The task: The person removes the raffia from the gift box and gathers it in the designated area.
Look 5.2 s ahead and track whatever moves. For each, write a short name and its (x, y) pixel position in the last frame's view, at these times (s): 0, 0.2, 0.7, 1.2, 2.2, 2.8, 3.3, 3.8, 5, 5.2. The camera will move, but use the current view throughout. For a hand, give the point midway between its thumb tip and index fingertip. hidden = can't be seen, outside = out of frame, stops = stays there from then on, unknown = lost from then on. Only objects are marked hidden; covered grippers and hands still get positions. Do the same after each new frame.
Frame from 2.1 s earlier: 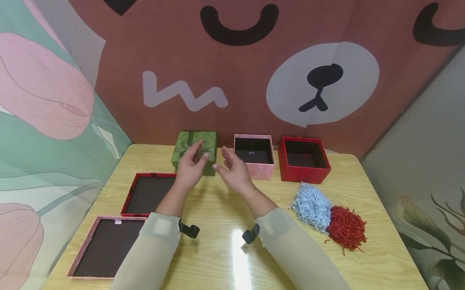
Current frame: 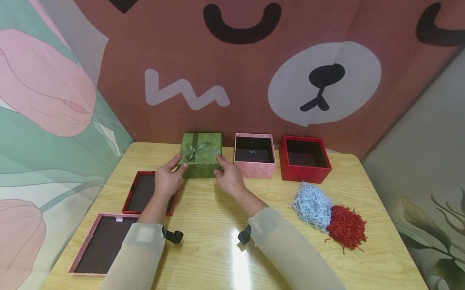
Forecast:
green gift box lid with ribbon bow: (201, 149) (201, 151) (204, 155) (205, 163) (207, 185) (218, 196) (231, 197) (249, 195) (261, 190) (261, 189)
green gift box base: (200, 172) (200, 175) (204, 181) (206, 189) (209, 214) (219, 226) (232, 227) (250, 225) (264, 219) (263, 220)
left hand: (185, 159) (186, 161) (188, 166) (188, 174) (189, 202) (199, 215) (212, 216) (229, 213) (241, 209) (241, 208)
right hand: (218, 162) (218, 164) (221, 169) (222, 177) (228, 203) (239, 216) (253, 219) (271, 216) (285, 210) (286, 209)

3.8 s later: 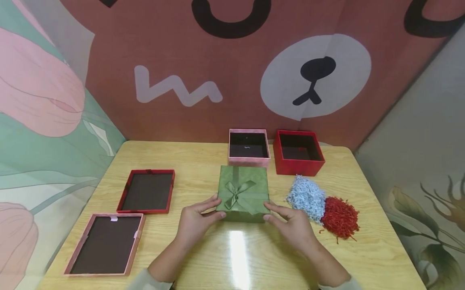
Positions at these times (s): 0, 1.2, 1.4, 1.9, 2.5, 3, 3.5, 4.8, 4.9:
green gift box lid with ribbon bow: (243, 190) (255, 185) (255, 184) (256, 180) (249, 174) (236, 170) (223, 169) (192, 189) (190, 192)
green gift box base: (243, 218) (255, 213) (255, 214) (255, 191) stops
left hand: (224, 209) (237, 204) (237, 203) (236, 200) (227, 192) (214, 190) (196, 185) (167, 190) (165, 192)
right hand: (266, 211) (280, 204) (281, 203) (283, 201) (278, 192) (266, 187) (253, 185) (224, 202) (222, 204)

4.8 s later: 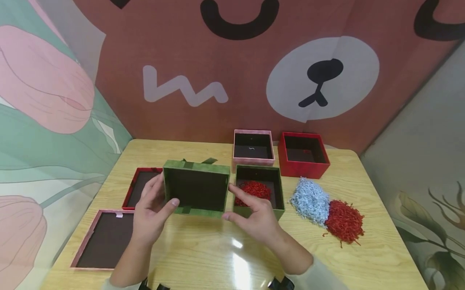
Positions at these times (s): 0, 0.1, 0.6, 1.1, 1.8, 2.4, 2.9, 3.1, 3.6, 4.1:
green gift box lid with ribbon bow: (196, 188) (195, 191) (192, 199) (190, 209) (190, 222) (184, 233) (176, 240) stops
left hand: (172, 189) (170, 191) (168, 202) (169, 218) (172, 232) (165, 245) (158, 252) (158, 254) (158, 255) (158, 246)
right hand: (228, 202) (226, 204) (220, 213) (219, 222) (218, 233) (211, 242) (204, 249) (204, 249) (204, 248) (206, 243)

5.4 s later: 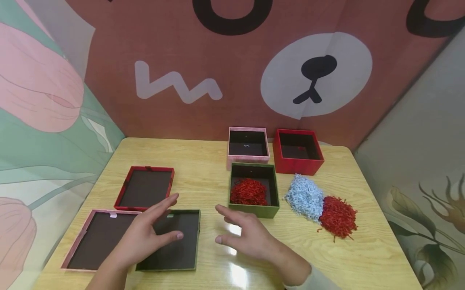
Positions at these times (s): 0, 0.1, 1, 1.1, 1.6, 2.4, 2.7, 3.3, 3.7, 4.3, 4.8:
bunch of red raffia: (248, 192) (248, 192) (248, 192) (248, 192) (248, 192) (241, 190) (240, 189) (238, 191) (243, 190) (250, 187) (264, 186)
left hand: (183, 216) (186, 214) (218, 197) (221, 196) (235, 192) (238, 189) stops
right hand: (218, 222) (220, 220) (244, 192) (246, 190) (249, 185) (242, 185) (240, 186) (237, 196) (242, 192) (251, 182) (266, 179)

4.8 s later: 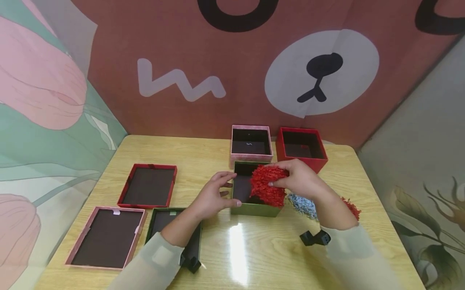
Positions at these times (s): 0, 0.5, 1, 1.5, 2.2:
bunch of red raffia: (268, 185) (284, 195) (301, 211) (309, 229) (315, 240)
right hand: (269, 178) (286, 190) (302, 205) (312, 221) (317, 232)

